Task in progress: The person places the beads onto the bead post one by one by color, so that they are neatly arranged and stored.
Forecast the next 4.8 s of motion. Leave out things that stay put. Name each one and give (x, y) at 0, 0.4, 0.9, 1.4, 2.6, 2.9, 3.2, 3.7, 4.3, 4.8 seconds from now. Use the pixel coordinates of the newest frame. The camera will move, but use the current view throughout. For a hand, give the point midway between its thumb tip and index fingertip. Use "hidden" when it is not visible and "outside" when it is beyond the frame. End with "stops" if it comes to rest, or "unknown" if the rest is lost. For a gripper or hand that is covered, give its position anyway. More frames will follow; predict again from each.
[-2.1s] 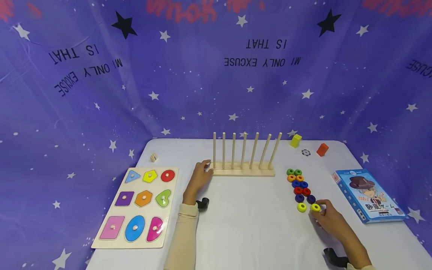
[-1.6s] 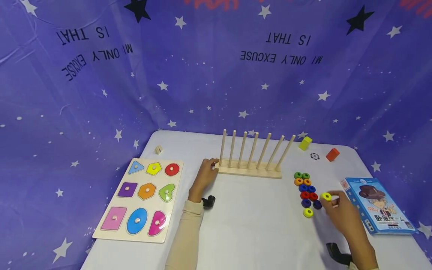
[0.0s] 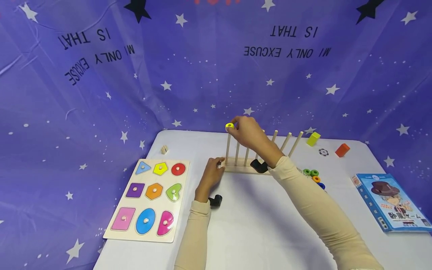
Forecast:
yellow ring bead: (230, 126) (227, 162) stops
yellow ring bead: (318, 210) (318, 210) (318, 210) (319, 208) (234, 122) (231, 124) (230, 126) (227, 158) stops
right hand: (228, 127) (255, 120) (332, 181) (318, 208) (232, 123) (228, 124) (228, 125) (277, 114) (334, 181) (328, 201)

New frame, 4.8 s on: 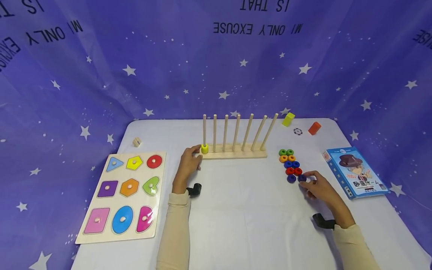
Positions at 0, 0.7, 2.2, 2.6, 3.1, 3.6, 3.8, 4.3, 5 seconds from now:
purple ring bead: (302, 178) (307, 150) (214, 150) stops
purple ring bead: (292, 178) (292, 178) (292, 178) (292, 178) (292, 177) (292, 172) (290, 156) (232, 112) (217, 112)
right hand: (302, 180) (304, 151) (233, 108) (306, 137) (295, 177) (292, 173) (289, 158) (231, 114) (214, 114)

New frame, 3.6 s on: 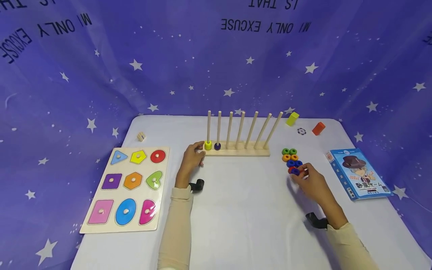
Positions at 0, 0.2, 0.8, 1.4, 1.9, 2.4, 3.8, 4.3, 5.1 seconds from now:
purple ring bead: (294, 172) (293, 156) (237, 109) (222, 109) (218, 144) stops
red ring bead: (300, 172) (300, 172) (300, 172) (300, 172) (300, 172) (300, 172) (277, 118) (234, 108) (227, 147)
right hand: (295, 173) (293, 157) (236, 112) (219, 111) (245, 96) (304, 147) (276, 120) (233, 111) (264, 102)

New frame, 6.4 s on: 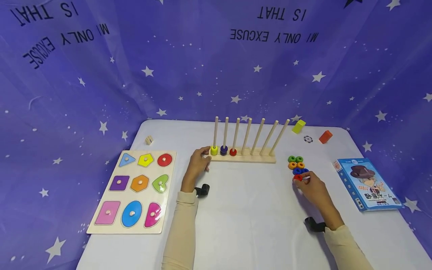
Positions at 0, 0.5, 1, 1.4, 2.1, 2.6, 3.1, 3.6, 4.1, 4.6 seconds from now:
red ring bead: (298, 178) (279, 137) (243, 115) (240, 116) (233, 149) stops
blue ring bead: (304, 171) (304, 171) (304, 171) (304, 171) (304, 171) (304, 171) (306, 172) (304, 134) (258, 116) (242, 153)
right hand: (298, 179) (278, 139) (244, 117) (238, 118) (304, 120) (311, 169) (306, 173) (303, 135) (258, 117) (251, 117)

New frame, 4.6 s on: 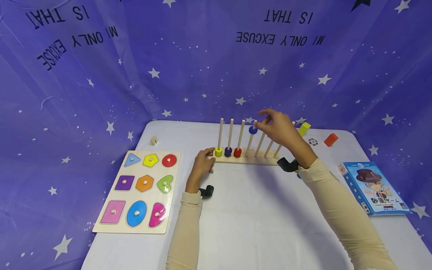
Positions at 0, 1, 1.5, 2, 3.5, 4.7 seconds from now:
blue ring bead: (299, 175) (299, 175) (301, 175) (306, 156) (247, 151) (247, 151)
right hand: (256, 119) (310, 167) (303, 176) (306, 157) (266, 118) (306, 171)

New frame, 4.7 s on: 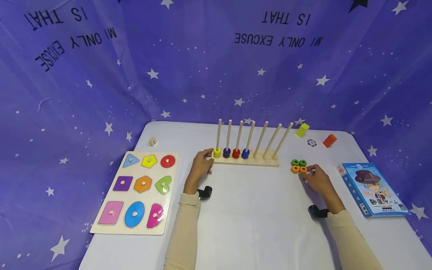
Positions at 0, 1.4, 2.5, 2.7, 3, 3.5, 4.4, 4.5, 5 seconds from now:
orange ring bead: (303, 170) (267, 120) (255, 156) stops
orange ring bead: (295, 170) (295, 170) (295, 170) (295, 169) (293, 170) (294, 165) (270, 119) (269, 119) (255, 153)
right hand: (305, 172) (268, 122) (303, 162) (298, 170) (295, 171) (296, 166) (271, 121) (270, 121) (282, 119)

